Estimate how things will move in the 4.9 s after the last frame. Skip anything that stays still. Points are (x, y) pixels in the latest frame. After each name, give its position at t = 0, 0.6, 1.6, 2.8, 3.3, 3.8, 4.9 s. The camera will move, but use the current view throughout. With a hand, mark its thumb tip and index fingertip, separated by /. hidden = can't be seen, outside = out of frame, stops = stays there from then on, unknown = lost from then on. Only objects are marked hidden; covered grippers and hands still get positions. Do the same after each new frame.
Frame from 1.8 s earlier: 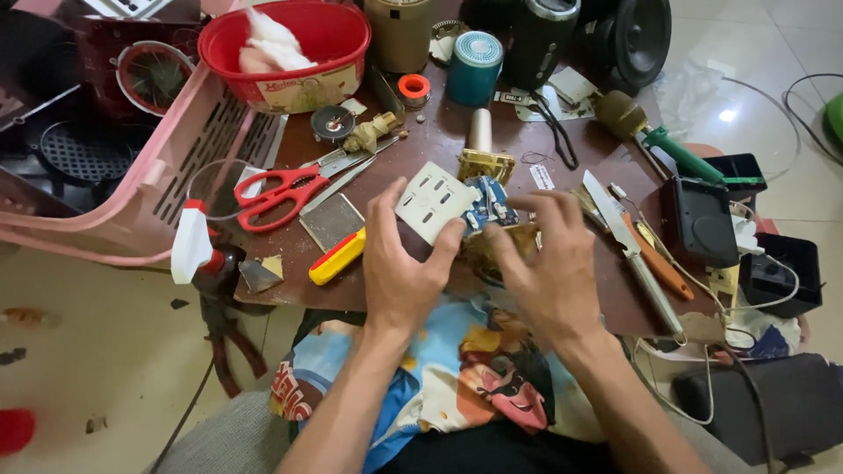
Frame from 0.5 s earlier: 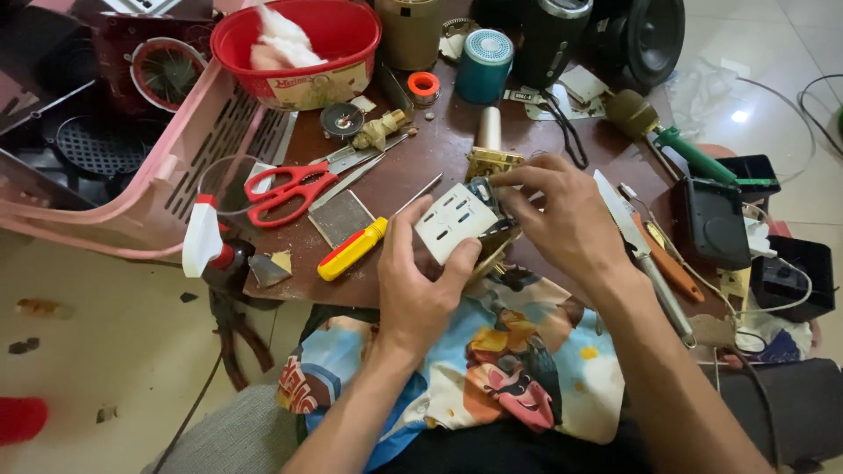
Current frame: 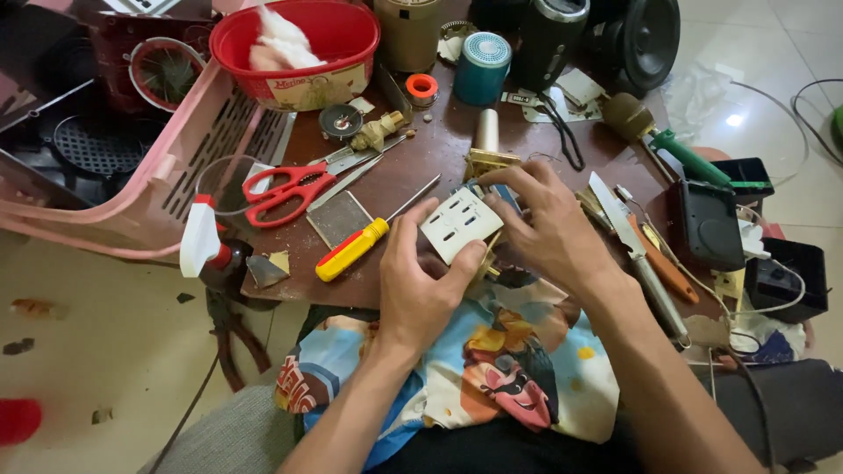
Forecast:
white slotted plastic cover: (461, 224) (479, 208) (445, 221) (492, 209) stops
left hand: (482, 246)/(439, 203) (498, 241)/(460, 176) (481, 245)/(426, 213) (503, 252)/(485, 183) (507, 236)/(494, 187) (503, 241)/(485, 179) (503, 245)/(480, 179)
right hand: (487, 193)/(479, 178) (488, 254)/(497, 181) (489, 246)/(507, 185) (492, 250)/(500, 184) (512, 227)/(510, 180) (516, 209)/(503, 182) (509, 207)/(499, 170)

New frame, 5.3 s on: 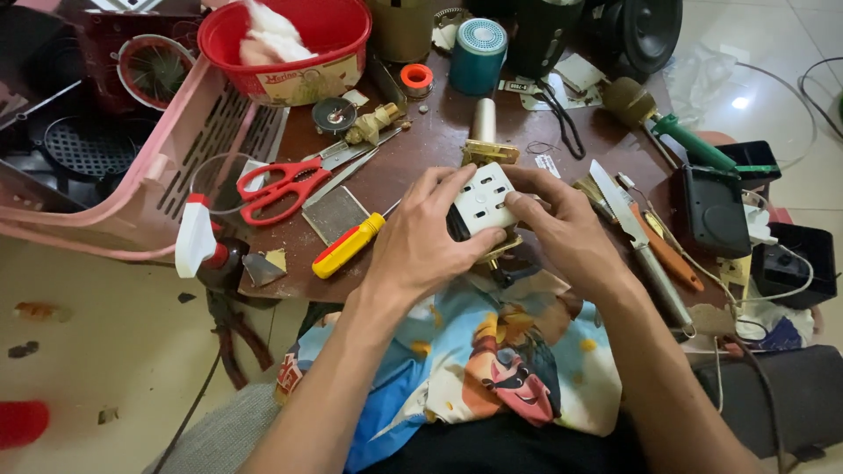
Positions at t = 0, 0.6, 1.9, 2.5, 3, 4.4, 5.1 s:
white slotted plastic cover: (485, 199) (452, 195) (482, 199) stops
left hand: (499, 237)/(475, 170) (446, 184)/(413, 174) (467, 207)/(465, 232) (468, 208)/(466, 232) (453, 188)/(450, 202) (453, 182)/(450, 175) (456, 184)/(457, 177)
right hand: (508, 196)/(499, 166) (516, 181)/(510, 182) (507, 192)/(506, 170) (505, 185)/(502, 166) (502, 202)/(505, 189) (516, 186)/(512, 185) (513, 190)/(498, 165)

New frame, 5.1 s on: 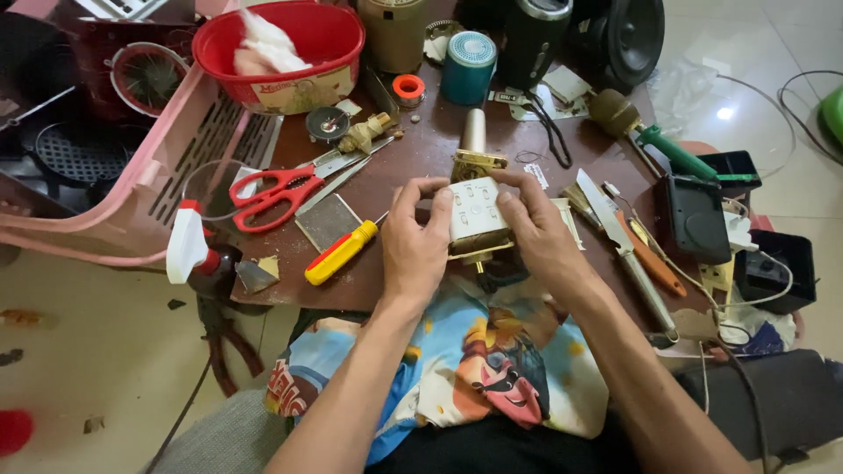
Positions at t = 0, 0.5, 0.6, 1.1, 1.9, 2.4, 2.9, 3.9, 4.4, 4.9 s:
white slotted plastic cover: (474, 208) (471, 207) (474, 205) (474, 206) (471, 208) (472, 207) (475, 209) (474, 207) (471, 188) (473, 193)
gold microphone body with blue circuit board: (479, 242) (477, 243) (480, 241) (480, 239) (477, 238) (476, 240) (481, 240) (484, 240) (481, 219) (482, 224)
left hand: (446, 192)/(447, 186) (484, 219)/(451, 186) (482, 215)/(453, 185) (485, 215)/(457, 184) (493, 258)/(431, 177) (447, 266)/(432, 177) (447, 266)/(433, 177) (452, 261)/(443, 192) (466, 243)/(440, 189) (463, 243)/(441, 191)
right hand: (501, 198)/(487, 174) (500, 195)/(489, 171) (511, 227)/(496, 178) (483, 259)/(491, 180) (487, 248)/(494, 169) (472, 260)/(531, 227) (473, 262)/(511, 242) (484, 262)/(514, 244) (489, 234)/(516, 217) (488, 241)/(515, 224)

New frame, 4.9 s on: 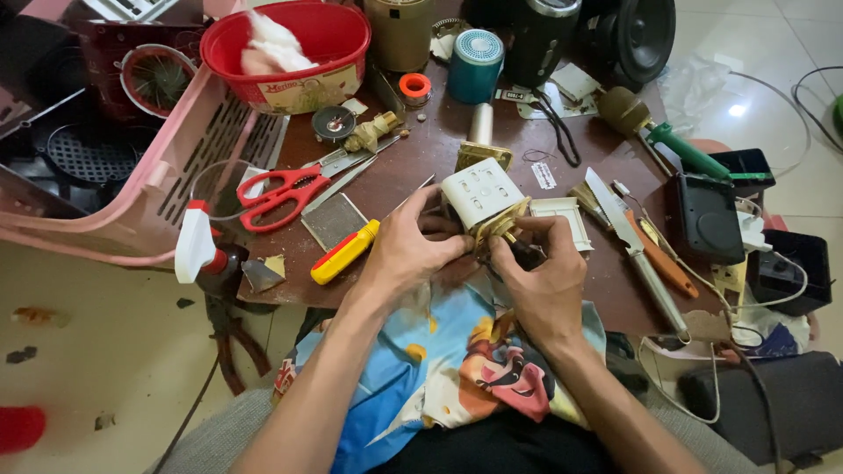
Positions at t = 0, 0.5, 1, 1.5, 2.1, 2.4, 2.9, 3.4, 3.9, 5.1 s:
left hand: (472, 243)/(449, 191) (466, 245)/(452, 188) (466, 245)/(450, 186) (490, 250)/(450, 185) (492, 247)/(438, 160) (484, 240)/(440, 162) (502, 246)/(463, 182) (490, 241)/(452, 176) (488, 247)/(470, 172) (495, 252)/(483, 191)
right hand: (497, 241)/(524, 224) (492, 240)/(524, 228) (489, 242)/(518, 227) (495, 241)/(521, 226) (521, 227)/(528, 164) (515, 224)/(511, 172) (522, 205)/(517, 177) (517, 203)/(510, 180) (521, 211)/(520, 169) (510, 222)/(510, 185)

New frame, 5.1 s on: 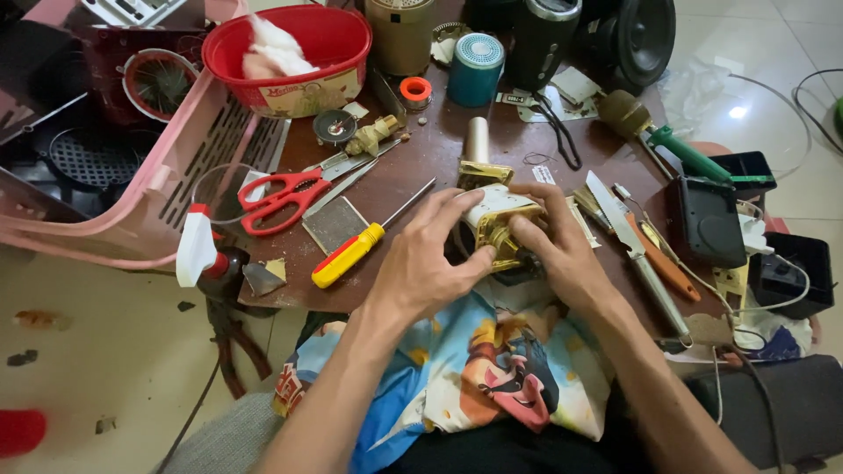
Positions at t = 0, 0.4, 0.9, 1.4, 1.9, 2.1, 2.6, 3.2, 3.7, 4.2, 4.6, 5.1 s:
white slotted plastic cover: (497, 201) (497, 204) (488, 218) (487, 231) (487, 233) (485, 233) (485, 233) (483, 236) (483, 235) (486, 234) stops
gold microphone body with blue circuit board: (502, 234) (497, 242) (484, 254) (487, 269) stops
left hand: (495, 256)/(483, 194) (470, 228)/(481, 191) (481, 217)/(473, 191) (477, 226)/(465, 204) (479, 238)/(471, 199) (478, 241)/(466, 198) (478, 258)/(473, 208) (479, 257)/(471, 206) (477, 257)/(471, 207) (480, 256)/(474, 206) (481, 255)/(472, 206) (486, 252)/(474, 203)
right hand: (510, 225)/(510, 188) (505, 241)/(508, 191) (487, 270)/(508, 207) (516, 222)/(515, 212) (513, 214)/(505, 205) (508, 214)/(506, 206) (494, 248)/(506, 205) (499, 219)/(500, 206) (504, 211)/(502, 203) (493, 257)/(499, 215) (496, 272)/(507, 204) (497, 267)/(511, 197)

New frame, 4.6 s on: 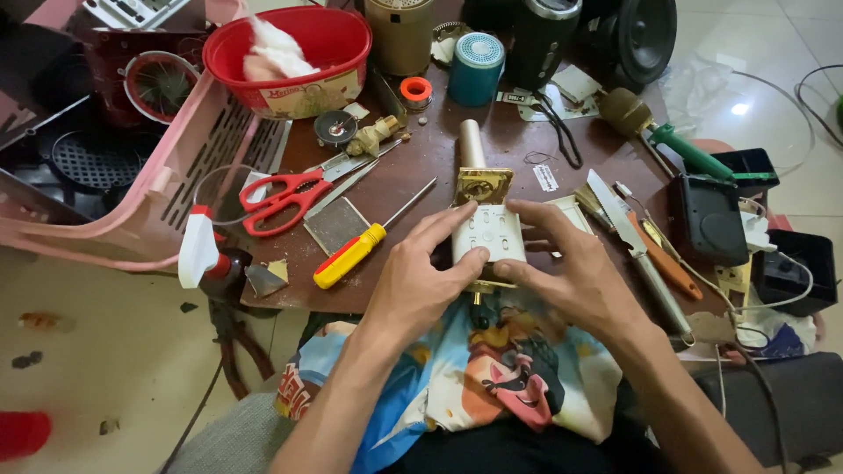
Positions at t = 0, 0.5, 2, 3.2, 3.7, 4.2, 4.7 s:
white slotted plastic cover: (489, 233) (492, 232) (494, 217) hidden hidden (488, 215) (483, 206)
gold microphone body with blue circuit board: (486, 271) (490, 273) (495, 249) (495, 232) (495, 234) (490, 251) (491, 243)
left hand: (482, 256)/(473, 206) (487, 253)/(475, 203) (497, 260)/(474, 190) (488, 200)/(481, 215) (494, 202)/(477, 210) (488, 231)/(469, 203) (482, 221)/(466, 201)
right hand: (497, 272)/(508, 204) (498, 267)/(512, 197) (507, 253)/(508, 188) (496, 210)/(502, 228) (491, 206)/(492, 219) (501, 234)/(498, 201) (535, 191)/(506, 194)

